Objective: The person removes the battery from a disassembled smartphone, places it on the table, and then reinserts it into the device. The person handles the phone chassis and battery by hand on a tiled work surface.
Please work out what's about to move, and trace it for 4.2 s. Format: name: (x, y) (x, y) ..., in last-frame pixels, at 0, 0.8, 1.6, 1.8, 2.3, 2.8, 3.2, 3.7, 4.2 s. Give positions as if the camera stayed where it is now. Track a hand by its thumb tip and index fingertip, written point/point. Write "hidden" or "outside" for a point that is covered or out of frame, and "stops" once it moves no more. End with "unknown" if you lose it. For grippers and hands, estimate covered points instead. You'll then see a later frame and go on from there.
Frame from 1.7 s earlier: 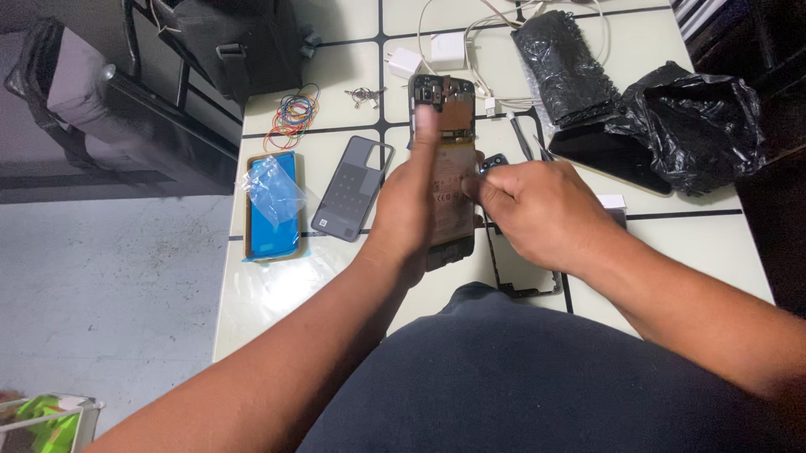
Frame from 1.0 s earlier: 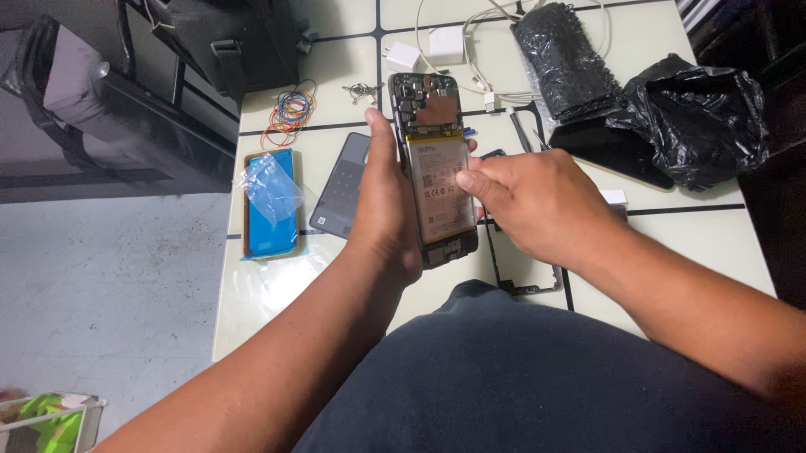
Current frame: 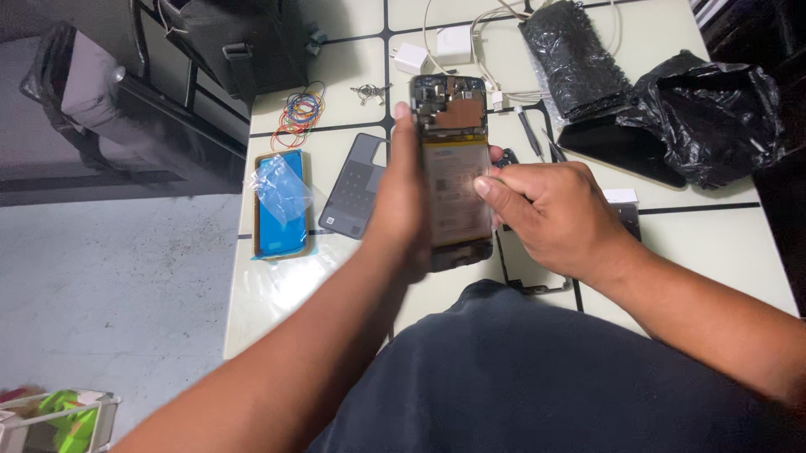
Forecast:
opened smartphone chassis: (453, 172) (440, 205) (455, 194) (453, 219) (449, 244) (463, 243) stops
silver phone battery with yellow edges: (457, 191) (433, 214) (452, 194) (453, 213) (449, 232) (462, 233) stops
left hand: (393, 109)/(476, 125) (409, 132)/(468, 182) (399, 77)/(435, 83) (435, 92)/(472, 123) (473, 117)/(478, 158) (457, 123)/(488, 158) (454, 133)/(485, 163) (451, 132)/(486, 164) (454, 131)/(493, 163)
right hand: (480, 183)/(479, 195) (469, 248)/(471, 234) (454, 171)/(461, 177) (454, 188)/(459, 215) (451, 219)/(467, 252) (441, 221)/(455, 250) (438, 233)/(464, 262) (438, 238)/(469, 268) (442, 236)/(474, 269)

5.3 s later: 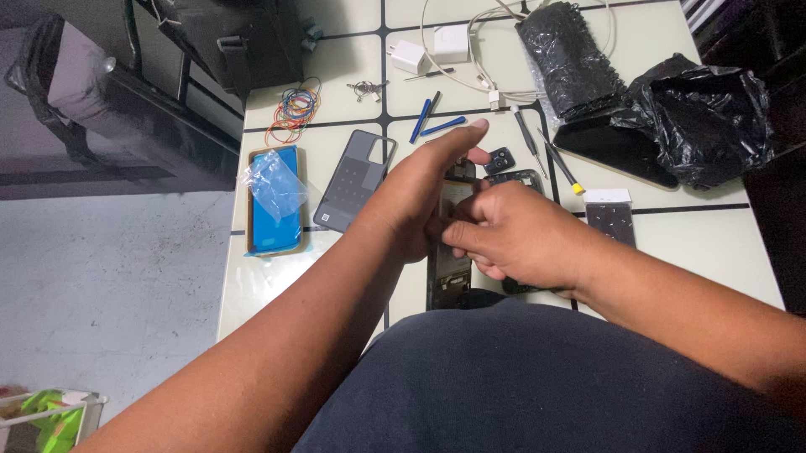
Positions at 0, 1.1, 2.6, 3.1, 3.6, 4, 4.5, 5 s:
opened smartphone chassis: (451, 245) (459, 248) (460, 247) (465, 249) stops
silver phone battery with yellow edges: (453, 229) (459, 241) (461, 242) (466, 247) (471, 248) stops
left hand: (478, 127)/(482, 161) (479, 162)/(503, 175) (457, 186)/(497, 173) (463, 185)/(503, 178) (466, 183)/(508, 180) stops
right hand: (440, 231)/(458, 256) (432, 235)/(469, 274) (431, 242)/(463, 274) (439, 246)/(466, 280) (444, 248)/(474, 282) (445, 250)/(473, 283) stops

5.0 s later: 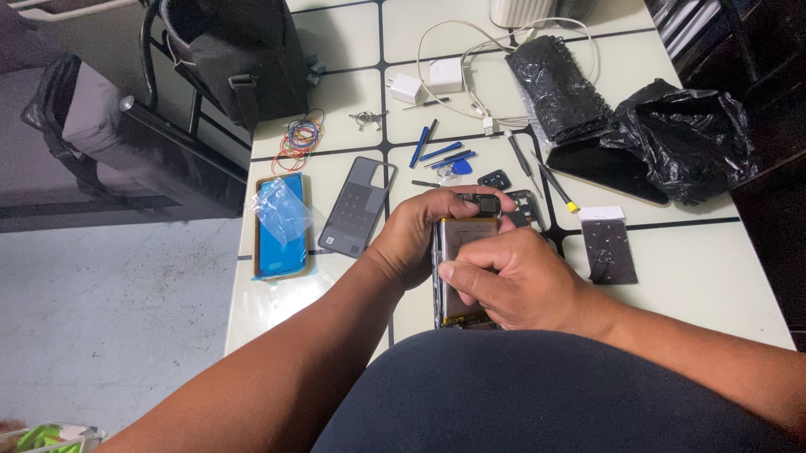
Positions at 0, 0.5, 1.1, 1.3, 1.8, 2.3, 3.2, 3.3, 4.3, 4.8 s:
opened smartphone chassis: (469, 271) (468, 272) (445, 247) (442, 240) (433, 205) (440, 184) (444, 153) (447, 153) (454, 159) (444, 192)
silver phone battery with yellow edges: (471, 271) (471, 272) (473, 239) (484, 215) (492, 166) (490, 137) (486, 85) (489, 81) (506, 91) (490, 146)
left hand: (466, 206)/(508, 202) (447, 204)/(493, 201) (432, 170)/(481, 175) (424, 157)/(456, 165) (404, 121)/(448, 124) (390, 61)/(456, 92) (329, 68)/(414, 41) (325, 69)/(408, 44) (355, 57)/(432, 51) (388, 84)/(440, 102)
right hand: (449, 270)/(477, 305) (459, 267)/(477, 301) (478, 237)/(496, 275) (495, 212)/(501, 248) (514, 169)/(509, 174) (494, 158)/(516, 154) (496, 118)/(506, 107) (515, 121)/(519, 98) (505, 144)/(534, 93) (512, 141)/(563, 88)

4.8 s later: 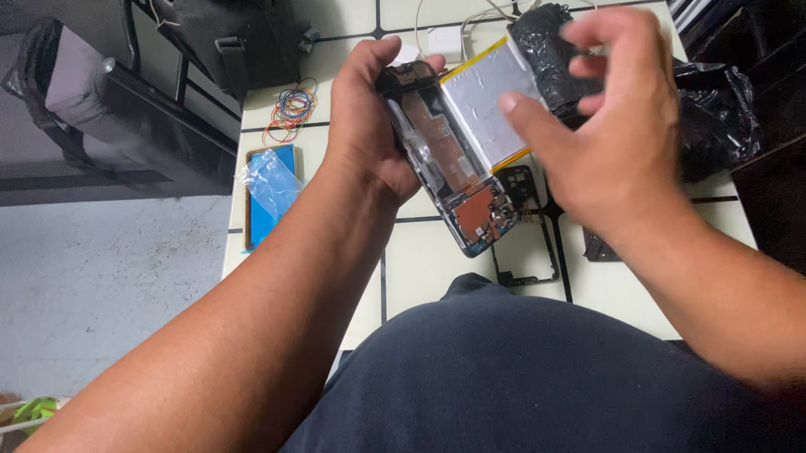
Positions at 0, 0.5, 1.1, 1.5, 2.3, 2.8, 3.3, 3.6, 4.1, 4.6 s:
opened smartphone chassis: (446, 160) (463, 194) (474, 201) (478, 202) (469, 210) (458, 212) (467, 214) (463, 224) (463, 227) (440, 221)
silver phone battery with yellow edges: (496, 104) (536, 131) (565, 135) (541, 202) (528, 213) (521, 203) (518, 219) (517, 230) (500, 194) (484, 161)
left hand: (388, 39)/(443, 61) (441, 65)/(490, 95) (455, 74)/(514, 104) (474, 71)/(507, 123) (470, 86)/(499, 131) (452, 102)/(482, 127) (456, 75)/(493, 124) (477, 103)/(498, 158) (453, 140)/(487, 135) (393, 151)/(441, 131)
right hand: (520, 99)/(579, 37) (427, 158)/(445, 190) (443, 164)/(470, 206) (460, 161)/(494, 177) (431, 183)/(483, 193) (448, 164)/(479, 192) (426, 191)/(470, 201) (431, 188)/(464, 210) (433, 191)/(455, 216) (445, 201)/(459, 225)

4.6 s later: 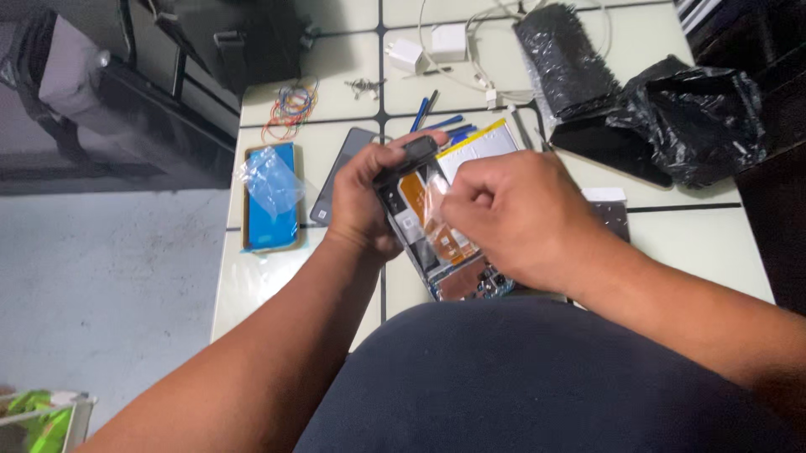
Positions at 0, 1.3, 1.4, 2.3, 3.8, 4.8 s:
opened smartphone chassis: (441, 224) (436, 149) (436, 150) (459, 217) (447, 208) (460, 208)
silver phone battery with yellow edges: (485, 164) (483, 92) (485, 96) (518, 174) (504, 175) (502, 175)
left hand: (393, 153)/(442, 133) (402, 53)/(433, 53) (405, 53)/(434, 53) (443, 123)/(479, 138) (420, 116)/(458, 123) (427, 108)/(464, 117)
right hand: (446, 204)/(459, 228) (437, 173)/(452, 159) (423, 182)/(439, 173) (426, 239)/(462, 262) (505, 185)/(537, 193) (478, 167)/(478, 185)

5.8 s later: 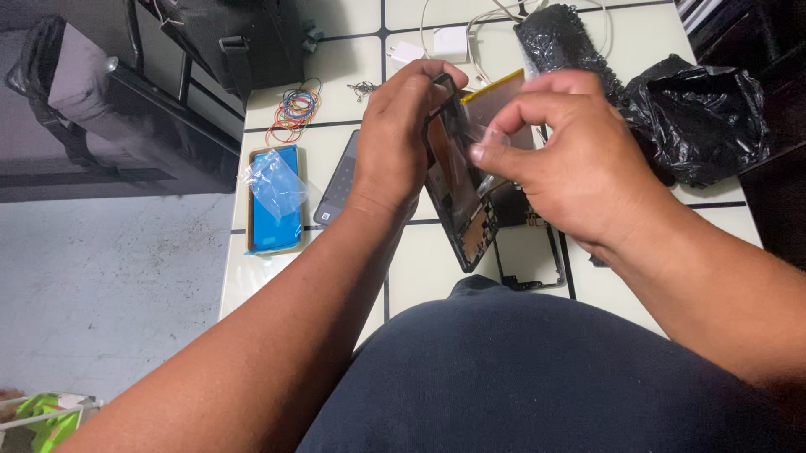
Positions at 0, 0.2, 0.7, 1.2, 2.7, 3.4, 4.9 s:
opened smartphone chassis: (456, 174) (454, 183) (443, 210) (411, 211) (377, 195) (444, 224) (450, 237)
silver phone battery with yellow edges: (499, 126) (504, 149) (496, 174) (480, 179) (532, 146) (472, 202) (474, 172)
left hand: (430, 87)/(458, 90) (439, 94)/(465, 100) (413, 124)/(451, 119) (384, 112)/(436, 119) (334, 133)/(357, 121) (412, 189)/(399, 177) (412, 95)/(464, 130)
right hand: (471, 147)/(488, 146) (478, 169)/(493, 175) (483, 174)/(500, 180) (484, 172)/(501, 178) (563, 112)/(558, 119) (485, 182)/(494, 186) (475, 118)/(484, 132)

